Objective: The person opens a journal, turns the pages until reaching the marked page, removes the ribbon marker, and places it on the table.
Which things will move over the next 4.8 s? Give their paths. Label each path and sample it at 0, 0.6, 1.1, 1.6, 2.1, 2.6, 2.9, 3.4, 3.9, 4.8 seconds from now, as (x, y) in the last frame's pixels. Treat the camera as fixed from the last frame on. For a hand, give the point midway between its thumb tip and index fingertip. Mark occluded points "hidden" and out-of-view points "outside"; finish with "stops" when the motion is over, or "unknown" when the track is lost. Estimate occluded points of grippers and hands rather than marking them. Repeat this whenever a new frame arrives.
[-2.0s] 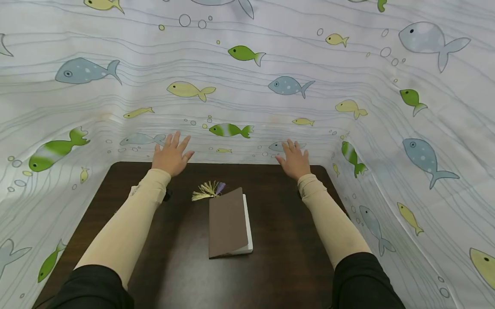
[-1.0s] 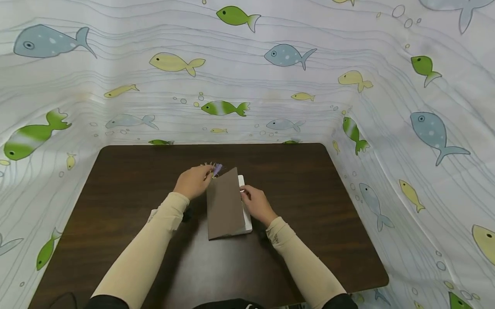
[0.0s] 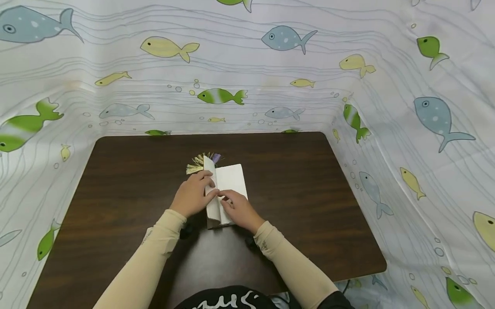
brown journal with white pages: (223, 195) (210, 197) stops
left hand: (210, 191) (186, 199) (185, 204) (183, 203) (183, 204) (184, 203) (183, 203) (179, 199) (170, 192) (182, 205)
right hand: (214, 198) (234, 204) (234, 207) (233, 208) (233, 209) (232, 206) (232, 198) (207, 206) (196, 222) (226, 211)

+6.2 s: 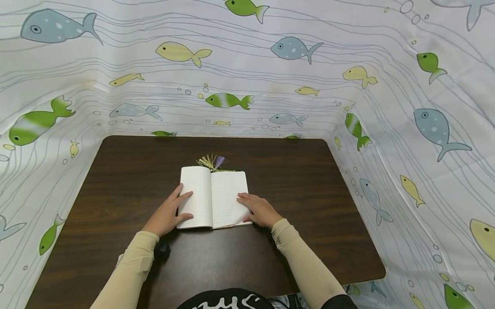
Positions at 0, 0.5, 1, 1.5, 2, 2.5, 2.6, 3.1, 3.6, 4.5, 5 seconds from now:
right hand: (235, 211) (234, 209) (231, 205) (231, 194) (200, 218) (201, 224) (205, 222) (230, 214) (236, 213) stops

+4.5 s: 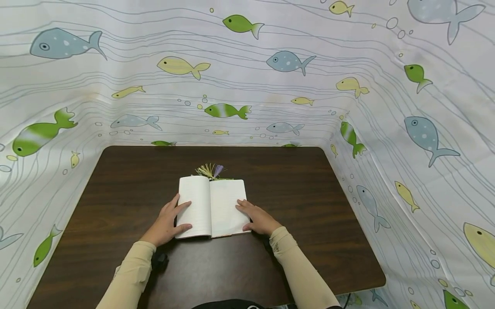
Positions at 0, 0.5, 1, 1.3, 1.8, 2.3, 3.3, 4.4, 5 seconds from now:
right hand: (234, 219) (234, 218) (233, 217) (233, 217) (231, 213) (232, 207) (226, 197) (197, 230) (204, 223)

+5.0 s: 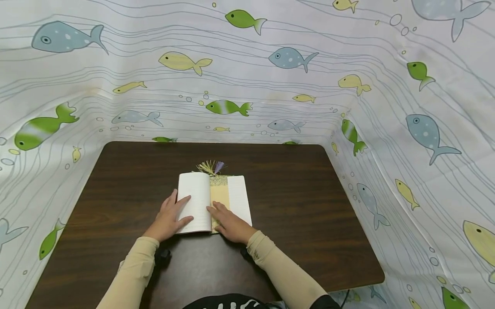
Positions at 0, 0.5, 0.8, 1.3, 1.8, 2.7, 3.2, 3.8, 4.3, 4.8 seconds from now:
yellow bookmark with tassel: (220, 200) (220, 200) (219, 203) (219, 203) (219, 202) (287, 187) (312, 184) (315, 184) stops
right hand: (205, 219) (207, 221) (211, 217) (218, 207) (220, 201) (291, 187) (318, 186) (321, 188) (319, 191) (289, 183)

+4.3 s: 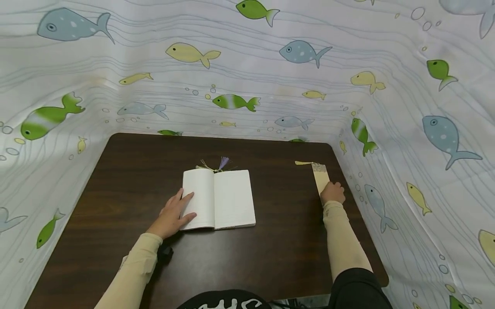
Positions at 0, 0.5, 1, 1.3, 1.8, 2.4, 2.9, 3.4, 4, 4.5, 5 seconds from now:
right hand: (325, 191) (295, 182) (240, 198) (236, 211) (239, 212) (238, 210) (238, 209) (238, 209) (237, 199) (229, 195) (206, 223)

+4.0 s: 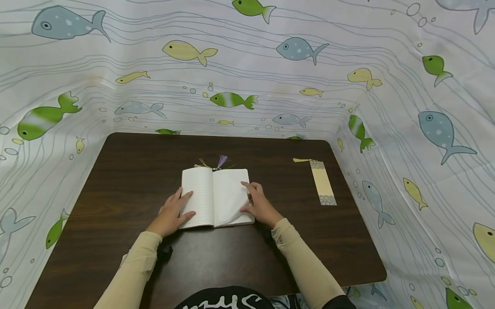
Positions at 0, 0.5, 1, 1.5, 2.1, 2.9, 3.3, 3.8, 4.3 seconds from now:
right hand: (236, 197) (228, 193) (205, 221) (202, 225) (207, 218) (237, 212) (236, 212) (236, 208) (235, 206)

